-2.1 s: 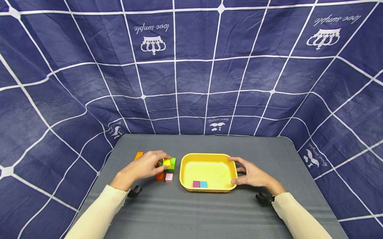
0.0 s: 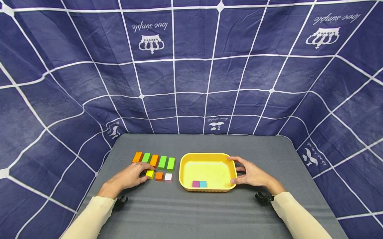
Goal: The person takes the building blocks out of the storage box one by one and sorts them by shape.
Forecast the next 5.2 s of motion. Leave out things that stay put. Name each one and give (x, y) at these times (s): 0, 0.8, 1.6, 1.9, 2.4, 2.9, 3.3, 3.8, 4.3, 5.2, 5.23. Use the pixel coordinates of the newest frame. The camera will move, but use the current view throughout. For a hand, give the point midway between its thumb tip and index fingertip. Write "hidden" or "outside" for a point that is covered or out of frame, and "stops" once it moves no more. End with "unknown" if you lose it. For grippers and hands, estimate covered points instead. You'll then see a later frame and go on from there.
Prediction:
purple cube block: (196, 184) (196, 184) (196, 184) (196, 184) (197, 179) (199, 175) (199, 172) (195, 167) (184, 164) (166, 162) (165, 162)
left hand: (148, 176) (161, 166) (198, 175) (200, 184) (201, 179) (198, 182) (199, 178) (196, 170) (185, 168) (165, 164) (164, 164)

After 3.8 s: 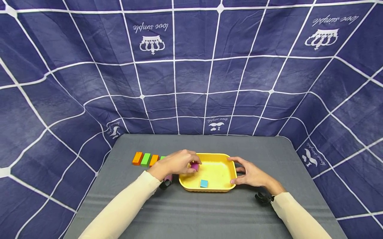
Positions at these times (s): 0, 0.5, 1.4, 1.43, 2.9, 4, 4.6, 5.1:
purple cube block: (194, 167) (184, 164) (166, 162) (165, 162) (140, 169) (141, 172) hidden hidden
left hand: (195, 170) (185, 168) (165, 164) (164, 164) (138, 172) (138, 173) (150, 163) (171, 161)

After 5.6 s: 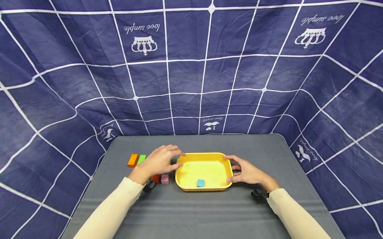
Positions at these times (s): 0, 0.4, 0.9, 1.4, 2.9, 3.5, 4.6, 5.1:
light blue cube block: (200, 183) (200, 183) (200, 183) (202, 182) (201, 173) (192, 168) (166, 161) (155, 161)
left hand: (181, 163) (191, 167) (201, 178) (201, 187) (200, 175) (191, 170) (165, 164) (153, 163)

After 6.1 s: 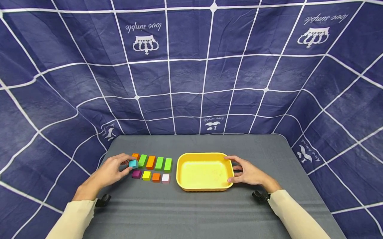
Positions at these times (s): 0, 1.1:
light blue cube block: (133, 164) (128, 171)
left hand: (129, 166) (124, 174)

